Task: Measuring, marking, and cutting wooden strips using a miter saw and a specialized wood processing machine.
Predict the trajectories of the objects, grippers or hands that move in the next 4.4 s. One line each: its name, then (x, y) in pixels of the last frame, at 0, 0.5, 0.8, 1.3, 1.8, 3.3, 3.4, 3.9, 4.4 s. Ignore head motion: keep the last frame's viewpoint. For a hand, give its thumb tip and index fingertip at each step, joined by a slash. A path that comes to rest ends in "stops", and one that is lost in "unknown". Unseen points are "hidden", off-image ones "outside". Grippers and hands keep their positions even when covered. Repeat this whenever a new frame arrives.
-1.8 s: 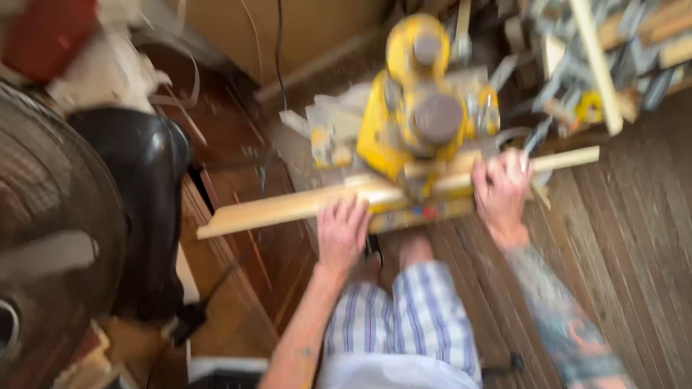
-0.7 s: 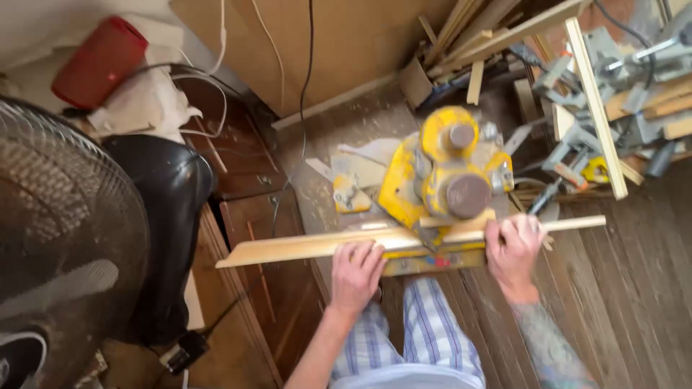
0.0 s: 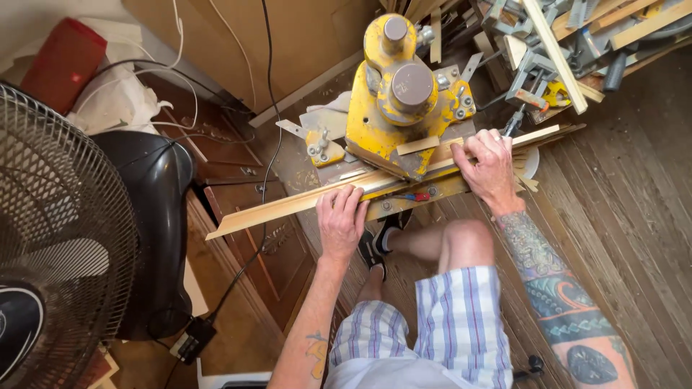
long thin mitered wooden strip: (307, 202) (307, 203) (306, 206) (335, 195) hidden (282, 234) (273, 240) (273, 267) (271, 298)
short wooden offcut strip: (492, 149) (494, 148) (571, 166) (587, 251) (554, 167) (518, 172) stops
left hand: (368, 201)/(362, 189) (368, 201)/(362, 190) (371, 204)/(364, 193) (376, 198)/(366, 196) (379, 190)/(364, 169) (345, 235)/(349, 227) (344, 244)/(348, 238) (349, 259)/(362, 275) (373, 297)/(378, 313)
right hand: (451, 146)/(468, 160) (471, 163)/(469, 154) (572, 159)/(573, 140) (584, 243)/(575, 244) (570, 171)/(560, 184) (416, 240)/(407, 221) (405, 238)/(397, 209) (419, 277)/(423, 256) (477, 327)/(481, 302)

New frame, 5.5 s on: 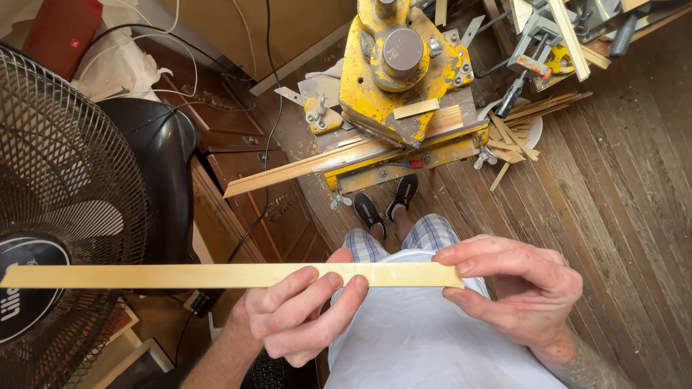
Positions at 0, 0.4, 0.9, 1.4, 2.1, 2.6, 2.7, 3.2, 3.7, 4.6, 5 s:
long thin mitered wooden strip: (232, 276) (233, 269) (283, 237) (274, 242) (250, 249) (224, 251) (227, 241) (234, 213) (261, 201) (268, 171) (273, 166)
left hand: (349, 253)/(362, 284) (359, 252)/(384, 275) (368, 257)/(386, 232) (367, 250)/(381, 229) (324, 245)/(336, 227) (295, 237)/(299, 220) (296, 227)/(300, 211) (309, 207)/(320, 193) (334, 198)/(348, 182) (332, 157)/(341, 149) (342, 143)/(346, 137)
right hand: (442, 297)/(463, 273) (447, 278)/(460, 273) (450, 260)/(458, 227) (442, 259)/(448, 225) (403, 252)/(394, 210) (344, 152)/(338, 152) (340, 150)/(335, 150) (336, 199)/(331, 192) (358, 198)/(351, 178) (445, 150)/(442, 151) (487, 96)/(474, 107)

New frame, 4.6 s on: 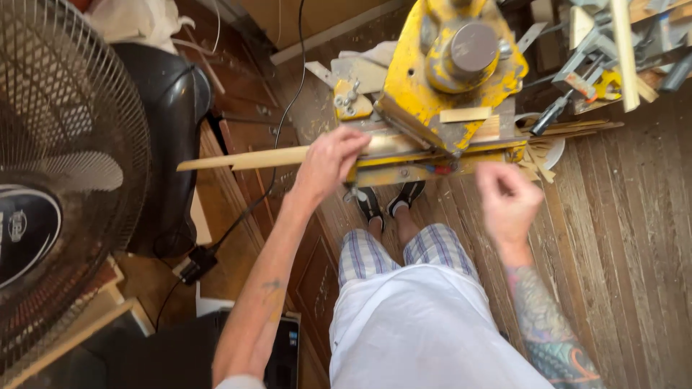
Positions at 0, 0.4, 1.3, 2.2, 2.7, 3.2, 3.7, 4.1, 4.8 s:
long thin mitered wooden strip: (290, 153) (294, 149) (304, 144) stops
left hand: (360, 151)/(370, 144) (371, 138)/(375, 132) (378, 130)/(379, 130) (385, 138)/(386, 128) (387, 137)/(386, 129) (385, 139)/(380, 135) (378, 136)/(385, 135) (378, 131)/(387, 133) (387, 135)/(381, 139)
right hand: (483, 166)/(480, 166) (540, 117)/(521, 125) (534, 106)/(518, 120) (543, 100)/(513, 117) (543, 99)/(512, 120) (538, 107)/(510, 120) (538, 104)/(510, 126) stops

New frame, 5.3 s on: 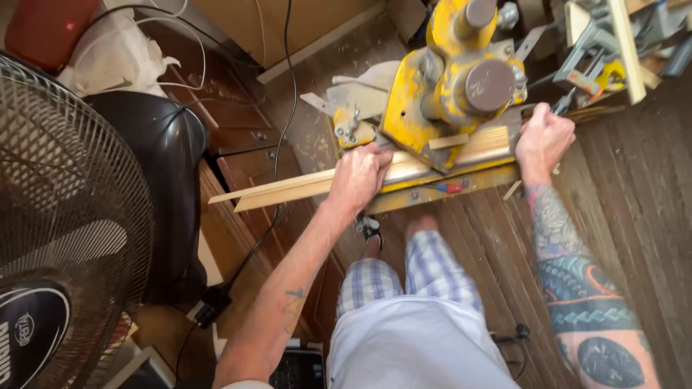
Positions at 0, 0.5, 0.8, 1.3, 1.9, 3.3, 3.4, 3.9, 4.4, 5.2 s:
left hand: (390, 161)/(385, 166) (383, 166)/(387, 152) (384, 168)/(388, 150) (382, 168)/(389, 151) (388, 163)/(389, 154) (389, 161)/(380, 164) (379, 167)/(387, 149) stops
right hand: (546, 109)/(520, 128) (546, 107)/(539, 139) stops

